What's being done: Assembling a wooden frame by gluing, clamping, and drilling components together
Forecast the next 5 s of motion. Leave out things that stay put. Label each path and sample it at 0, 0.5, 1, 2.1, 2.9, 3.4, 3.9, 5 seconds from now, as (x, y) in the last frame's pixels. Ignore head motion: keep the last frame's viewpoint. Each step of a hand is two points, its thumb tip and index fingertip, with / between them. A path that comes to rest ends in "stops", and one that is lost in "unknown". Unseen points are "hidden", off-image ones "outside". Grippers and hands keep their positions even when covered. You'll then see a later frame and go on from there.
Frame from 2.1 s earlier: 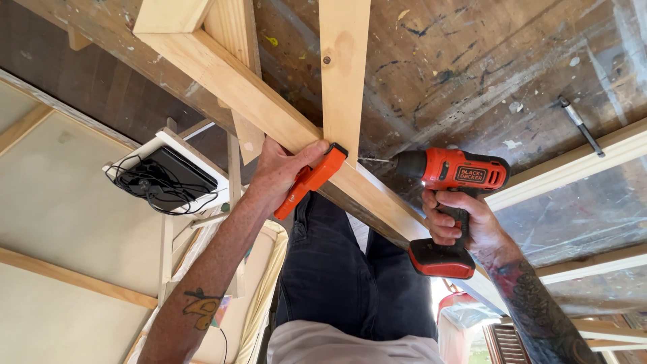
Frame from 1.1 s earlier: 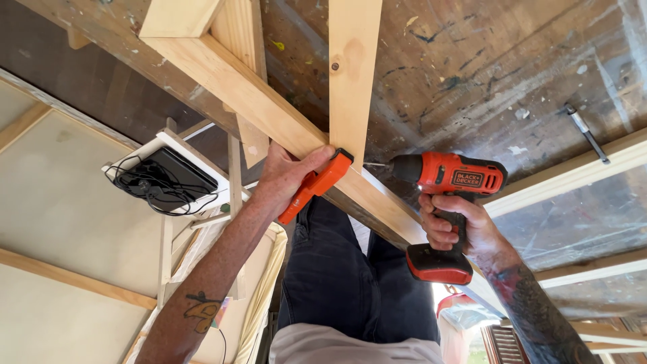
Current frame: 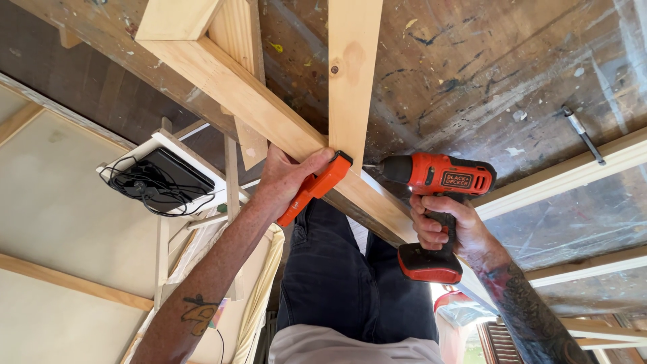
orange and black cordless drill: (445, 181) (441, 182) (439, 183) (435, 179) (431, 180) (432, 180) (437, 181) (526, 249)
thin twist drill bit: (369, 166) (367, 166) (366, 167) hidden hidden hidden (365, 164) (448, 195)
left hand: (329, 160)/(310, 141) (327, 165)/(310, 143) (328, 160)/(310, 142) (330, 160)/(313, 139) (333, 158)/(317, 138) (333, 159)/(316, 138) (333, 157)/(316, 130) (298, 188)/(288, 158)
right hand: (424, 202)/(419, 210) (422, 201)/(417, 210) (418, 201)/(414, 210) (413, 200)/(410, 209) (410, 200)/(407, 209) (413, 200)/(410, 208) (421, 201)/(416, 209) (504, 264)/(474, 251)

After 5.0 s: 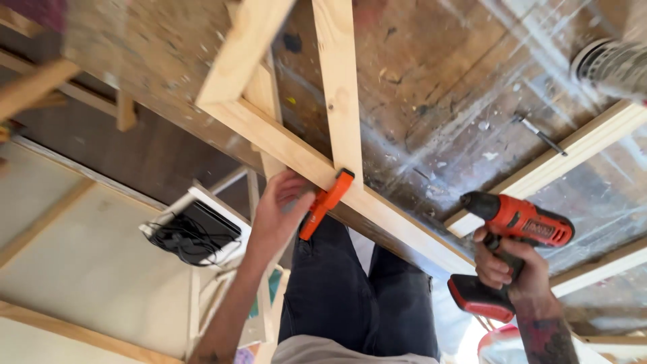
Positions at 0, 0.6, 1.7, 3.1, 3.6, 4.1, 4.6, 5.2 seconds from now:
orange and black cordless drill: (520, 226) (538, 231) outside outside outside outside outside outside
thin twist drill bit: (443, 191) (429, 202) outside outside outside outside outside outside
left hand: (314, 194)/(304, 172) (243, 180)/(244, 182) outside outside outside (297, 3)/(304, 6) (302, 6)/(305, 2) (306, 5)/outside
right hand: (504, 243)/(476, 238) (513, 255)/(481, 240) (425, 22)/(387, 24) outside outside outside outside outside

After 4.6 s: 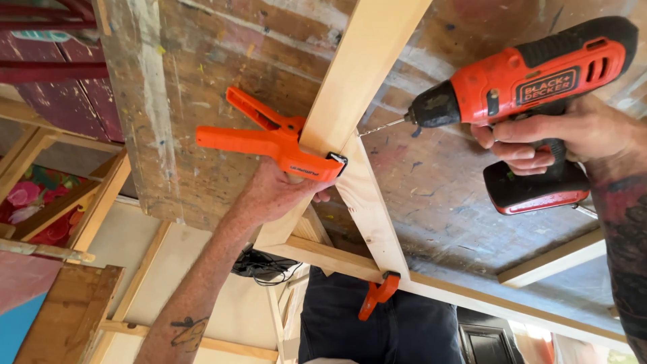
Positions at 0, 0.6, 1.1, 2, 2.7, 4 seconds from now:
orange and black cordless drill: (528, 89) (529, 89) (525, 87) (517, 90) (513, 90) (499, 95)
left hand: (330, 180)/(330, 159) (335, 182)/(331, 161) (334, 181)/(332, 159) (336, 183)/(329, 167) (337, 183)/(328, 170) (338, 182)/(328, 178)
right hand: (497, 139)/(490, 148) (496, 136)/(496, 149) (491, 138)/(493, 148) (484, 138)/(489, 149) (481, 140)/(487, 150) (468, 145)/(480, 152)

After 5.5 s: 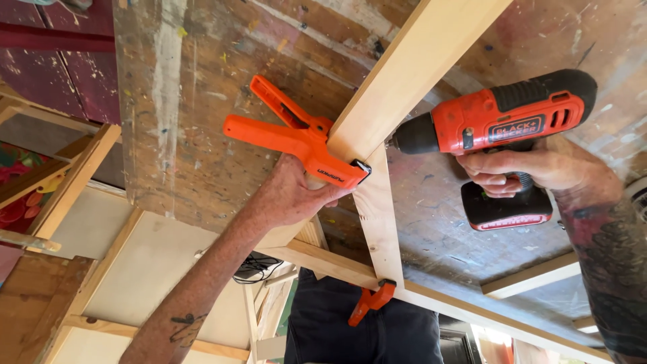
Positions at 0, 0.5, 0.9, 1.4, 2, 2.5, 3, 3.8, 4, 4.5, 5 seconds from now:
orange and black cordless drill: (500, 124) (499, 124) (501, 123) (502, 125) (503, 119) (551, 105) (581, 218) (502, 339) (509, 328) (529, 303) (518, 300)
thin twist drill bit: (388, 145) hidden hidden hidden (390, 139) (407, 135) (466, 161) (533, 272) (533, 269) (579, 266) (562, 295)
left hand: (355, 182)/(350, 165) (354, 181)/(342, 177) (354, 185)/(346, 161) (356, 182)/(346, 163) (351, 180)/(341, 176) (353, 180)/(347, 171) (338, 197)/(323, 156) (559, 322)/(540, 315) (555, 310)/(535, 301) (581, 290)/(559, 254) (578, 328)/(542, 276)
right hand: (466, 165)/(479, 171) (465, 164)/(469, 167) (464, 164)/(471, 169) (466, 164)/(481, 173) (476, 165)/(482, 170) (514, 155)/(516, 161) (543, 238)/(509, 211) (507, 330)/(525, 305) (529, 324)/(538, 308) (555, 302)/(563, 291) (534, 298)/(555, 290)

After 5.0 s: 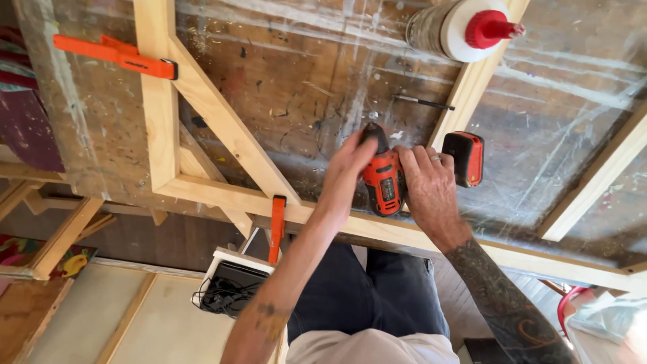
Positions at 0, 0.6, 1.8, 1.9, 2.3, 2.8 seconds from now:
orange and black cordless drill: (386, 178) (419, 206) (416, 214) (415, 213) (417, 216) (421, 219)
thin twist drill bit: (340, 113) (305, 134) stops
silver and black screwdriver bit holder: (425, 102) (425, 102) (412, 114) (414, 110) (418, 111) (427, 124)
left hand: (368, 138)/(370, 133) (391, 121)/(395, 107) (416, 146)/(417, 118) (416, 143)/(416, 119) (421, 148)/(421, 121) (432, 160)/(437, 134)
right hand: (407, 176)/(399, 150) (430, 188)/(433, 173) (427, 188)/(424, 181) (426, 187)/(423, 181) (430, 189)/(426, 182) (435, 190)/(430, 178)

